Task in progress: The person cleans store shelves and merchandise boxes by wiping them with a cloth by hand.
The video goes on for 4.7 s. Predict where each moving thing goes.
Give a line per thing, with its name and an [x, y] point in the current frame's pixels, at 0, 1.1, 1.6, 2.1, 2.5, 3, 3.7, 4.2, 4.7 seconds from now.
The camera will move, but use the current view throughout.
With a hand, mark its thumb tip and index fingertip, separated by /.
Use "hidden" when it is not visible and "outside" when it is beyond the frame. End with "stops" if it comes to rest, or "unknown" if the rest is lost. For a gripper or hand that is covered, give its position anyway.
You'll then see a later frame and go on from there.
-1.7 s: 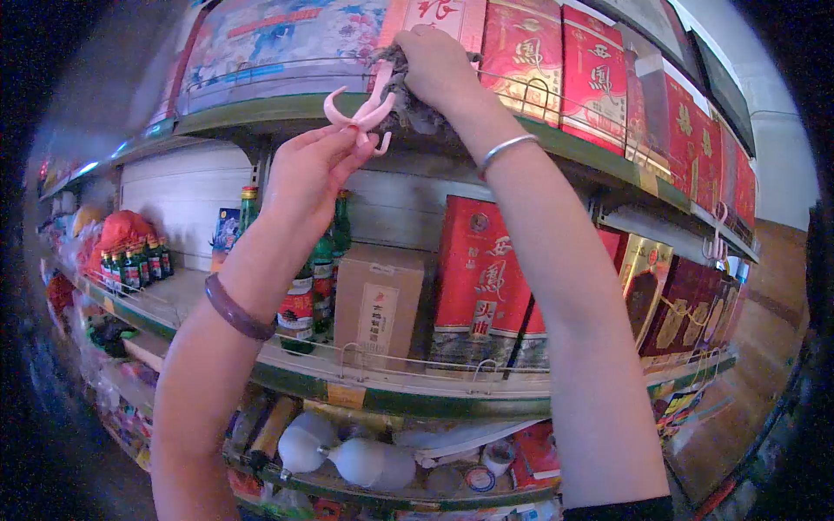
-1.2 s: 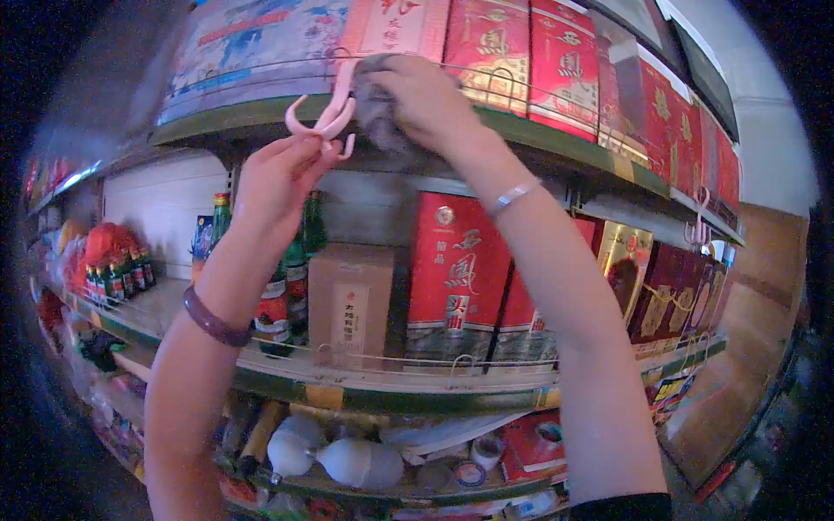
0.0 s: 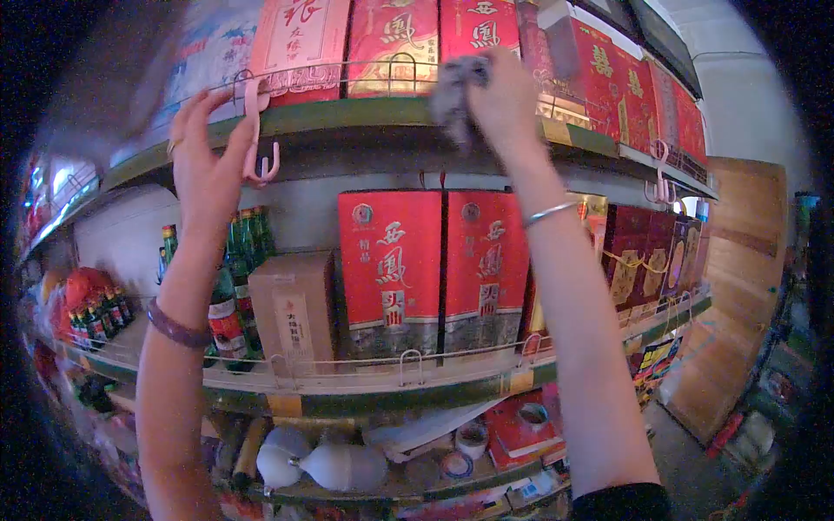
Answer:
gray cleaning cloth: [456, 96] [414, 111] [473, 78] [439, 88] [593, 115] [592, 118] [584, 122] [388, 80] [332, 97]
pink plastic multi-prong hook: [255, 141] [238, 151] stops
left hand: [238, 121]/[219, 90] [337, 104]/[323, 87] [340, 103]/[325, 88] [335, 104]/[322, 91] [341, 103]/[323, 91] [337, 102]/[322, 95] [333, 103]/[320, 87] [251, 117]/[237, 93] [211, 138]/[206, 106]
right hand: [476, 78]/[482, 53] [426, 93]/[427, 85] [468, 65]/[460, 51] [450, 83]/[444, 73] [593, 104]/[599, 98] [600, 110]/[596, 95] [598, 108]/[592, 88] [401, 56]/[381, 30] [323, 72]/[319, 62]

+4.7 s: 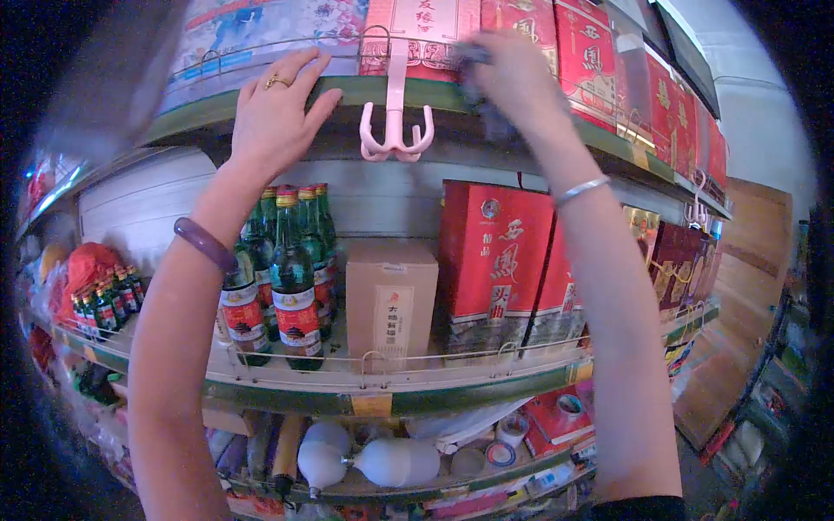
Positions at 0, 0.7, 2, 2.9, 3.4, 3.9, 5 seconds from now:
gray cleaning cloth: [480, 86] [428, 89] [488, 94] [495, 100] [475, 101] [495, 93] [472, 70]
left hand: [326, 95]/[323, 55] [329, 95]/[322, 73] stops
right hand: [477, 58]/[469, 46] [428, 48]/[425, 39] [498, 93]/[472, 76] [506, 89]/[481, 73] [478, 93]/[465, 70] [506, 67]/[506, 49] [484, 50]/[486, 41]

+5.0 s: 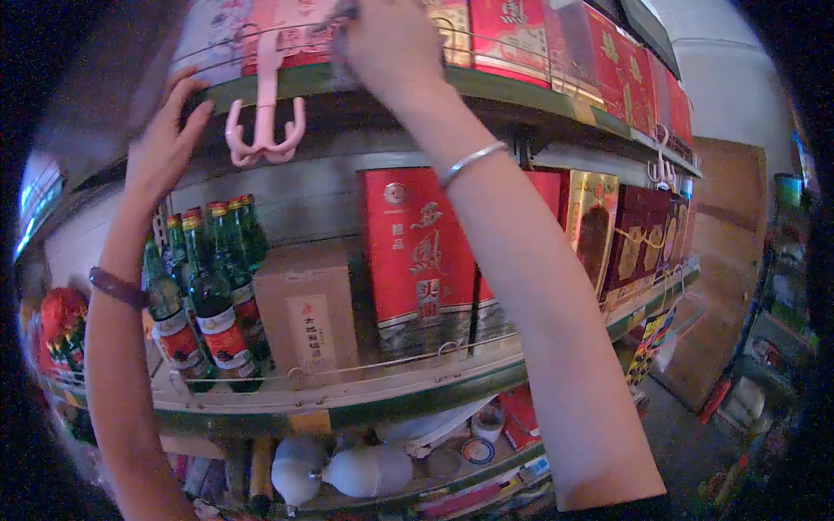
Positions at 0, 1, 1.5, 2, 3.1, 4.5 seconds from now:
gray cleaning cloth: [344, 42] [455, 52] [533, 57] [542, 65] [561, 62] [465, 54]
left hand: [203, 103]/[198, 84] [200, 106]/[194, 87] [198, 106]/[190, 83] [182, 107]/[177, 87] [192, 108]/[179, 89] [175, 112]/[178, 90]
right hand: [353, 16]/[356, 6] [456, 42]/[452, 23] [519, 60]/[530, 42] [560, 84]/[557, 59] [543, 79]/[535, 60] [427, 88]/[421, 57]

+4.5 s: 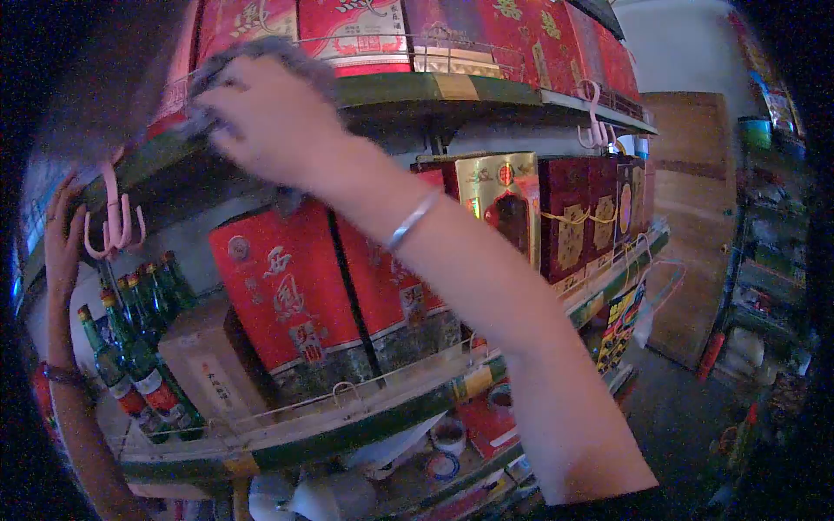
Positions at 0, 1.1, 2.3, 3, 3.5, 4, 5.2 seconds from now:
gray cleaning cloth: [254, 78] [381, 82] [130, 53] [99, 139] [92, 144] [107, 127] [105, 127]
left hand: [75, 208]/[74, 186] [79, 194]/[72, 162] [138, 241]/[126, 191] [89, 426]/[80, 411] [96, 464]/[88, 452] [103, 486]/[94, 474] [120, 507]/[112, 496]
right hand: [219, 136]/[208, 105] [393, 101]/[392, 70] [145, 61]/[126, 28] [88, 149]/[100, 112] [83, 175]/[91, 119] [98, 137]/[107, 105] [97, 131]/[109, 98]

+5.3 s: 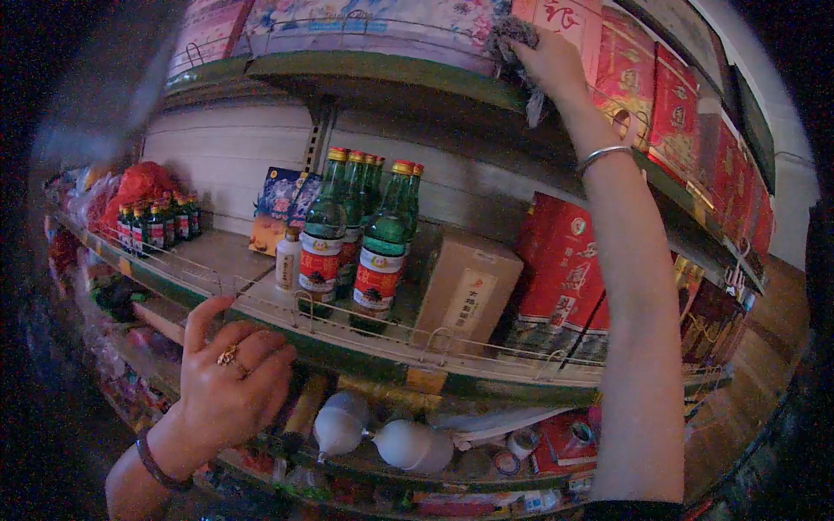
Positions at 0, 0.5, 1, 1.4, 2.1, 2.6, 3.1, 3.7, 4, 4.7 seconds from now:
gray cleaning cloth: [513, 47] [511, 51] [575, 31] [531, 57] [531, 61] [527, 57] [556, 44] [511, 38] [534, 53] [506, 53]
left hand: [278, 372]/[283, 356] [281, 374]/[288, 361] [281, 380]/[289, 362] [298, 374]/[306, 358] [296, 376]/[302, 361] [289, 380]/[297, 365] [282, 381]/[290, 368] [259, 383]/[267, 373] [247, 388]/[258, 374] [272, 383]/[276, 375]
right hand: [504, 45]/[518, 33] [502, 54]/[507, 40] [565, 21]/[579, 13] [524, 58]/[539, 41] [520, 64]/[534, 46] [527, 61]/[540, 44] [546, 20]/[552, 19] [516, 39]/[529, 31] [542, 52]/[540, 32] [503, 55]/[495, 32]

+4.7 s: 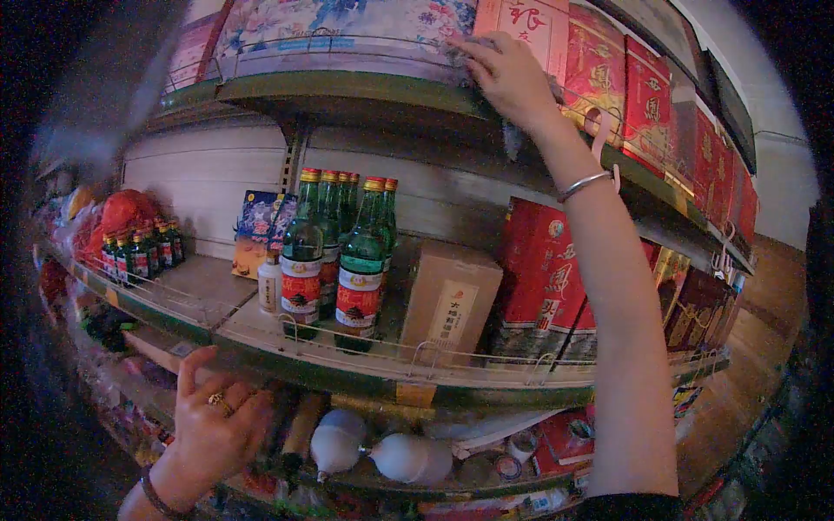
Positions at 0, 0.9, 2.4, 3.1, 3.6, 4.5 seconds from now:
gray cleaning cloth: [472, 60] [519, 86] [486, 84] [505, 96] [522, 99] [371, 93]
left hand: [261, 408]/[263, 400] [255, 396]/[261, 386] [292, 402]/[297, 396] [294, 404]/[297, 397] [300, 400]/[301, 394] [310, 392]/[311, 384]
right hand: [469, 61]/[460, 39] [531, 75]/[524, 63] [497, 79]/[490, 65] [522, 97]/[503, 79] [536, 103]/[516, 82] [374, 89]/[363, 69]

